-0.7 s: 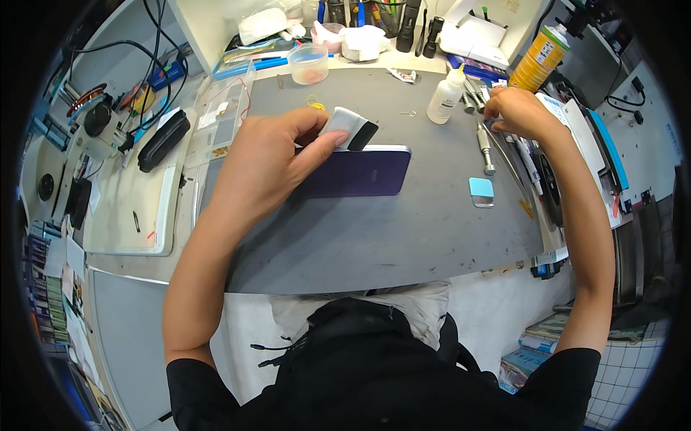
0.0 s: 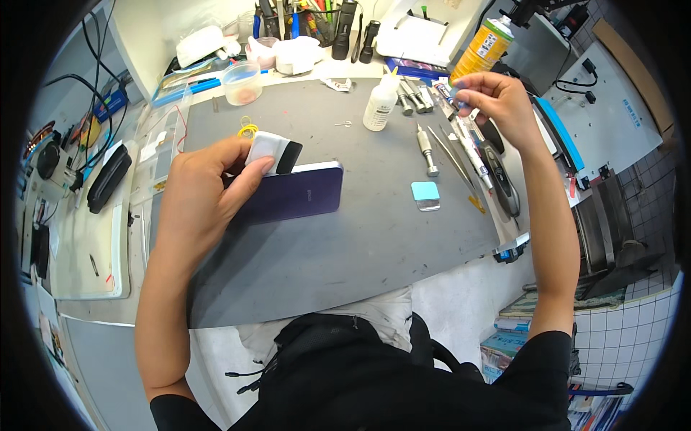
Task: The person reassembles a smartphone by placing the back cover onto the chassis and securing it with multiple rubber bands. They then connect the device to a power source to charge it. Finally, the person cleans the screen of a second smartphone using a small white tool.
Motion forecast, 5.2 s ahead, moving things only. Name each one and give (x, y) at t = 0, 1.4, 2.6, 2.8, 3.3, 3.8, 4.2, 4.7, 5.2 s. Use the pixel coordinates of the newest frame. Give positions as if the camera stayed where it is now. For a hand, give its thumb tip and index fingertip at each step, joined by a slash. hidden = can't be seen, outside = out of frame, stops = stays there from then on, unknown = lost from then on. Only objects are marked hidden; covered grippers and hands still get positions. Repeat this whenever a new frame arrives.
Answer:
purple smartphone: (279, 195) (278, 198) (279, 197) (277, 198) (277, 197) (273, 192) (273, 189) (227, 184) (230, 187)
white and metal pry card: (275, 153) (276, 149) (277, 151) (276, 152) (276, 152) (272, 144) (255, 105) (400, 165) (400, 165)
thin blue plastic shim: (453, 98) (296, 161) (309, 164) (309, 165) (312, 164) (320, 144) (312, 144) (301, 189) (292, 172)
white needle-tip squeeze bottle: (380, 105) (380, 105) (380, 105) (380, 105) (380, 105) (380, 105) (380, 105) (380, 105) (364, 159)
left hand: (267, 161)/(254, 159) (275, 158)/(259, 158) (275, 158)/(253, 159) (274, 157)/(252, 158) (274, 159)/(252, 160) (271, 166)/(248, 160) (244, 192)/(258, 150) (220, 143)/(209, 121) (222, 143)/(211, 139)
right hand: (459, 92)/(453, 85) (317, 163)/(314, 154) (326, 152)/(326, 145) (324, 152)/(326, 145) (331, 152)/(333, 145) (334, 151)/(326, 121) (271, 119)/(279, 103) (393, 127)/(407, 109) (373, 171)/(355, 132)

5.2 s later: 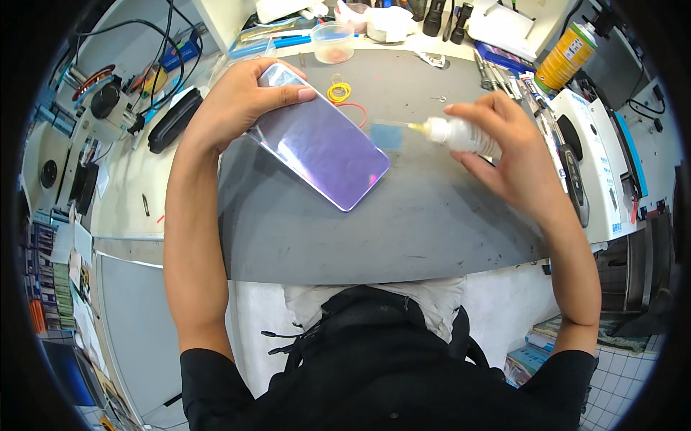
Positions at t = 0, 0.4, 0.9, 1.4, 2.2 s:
purple smartphone: (317, 140) (318, 140) (317, 140) (326, 135) (273, 153)
thin blue plastic shim: (385, 136) (384, 133) (386, 134) (405, 172) (364, 174)
white needle-tip squeeze bottle: (463, 135) (458, 155) (471, 137) (472, 121) (478, 113)
left hand: (316, 93)/(301, 90) (314, 93)/(302, 95) (314, 94)/(301, 93) (343, 99)/(334, 74) (270, 130)/(258, 99)
right hand: (465, 150)/(455, 107) (461, 170)/(453, 127) (471, 151)/(471, 116) (473, 135)/(476, 100) (411, 121)/(413, 118)

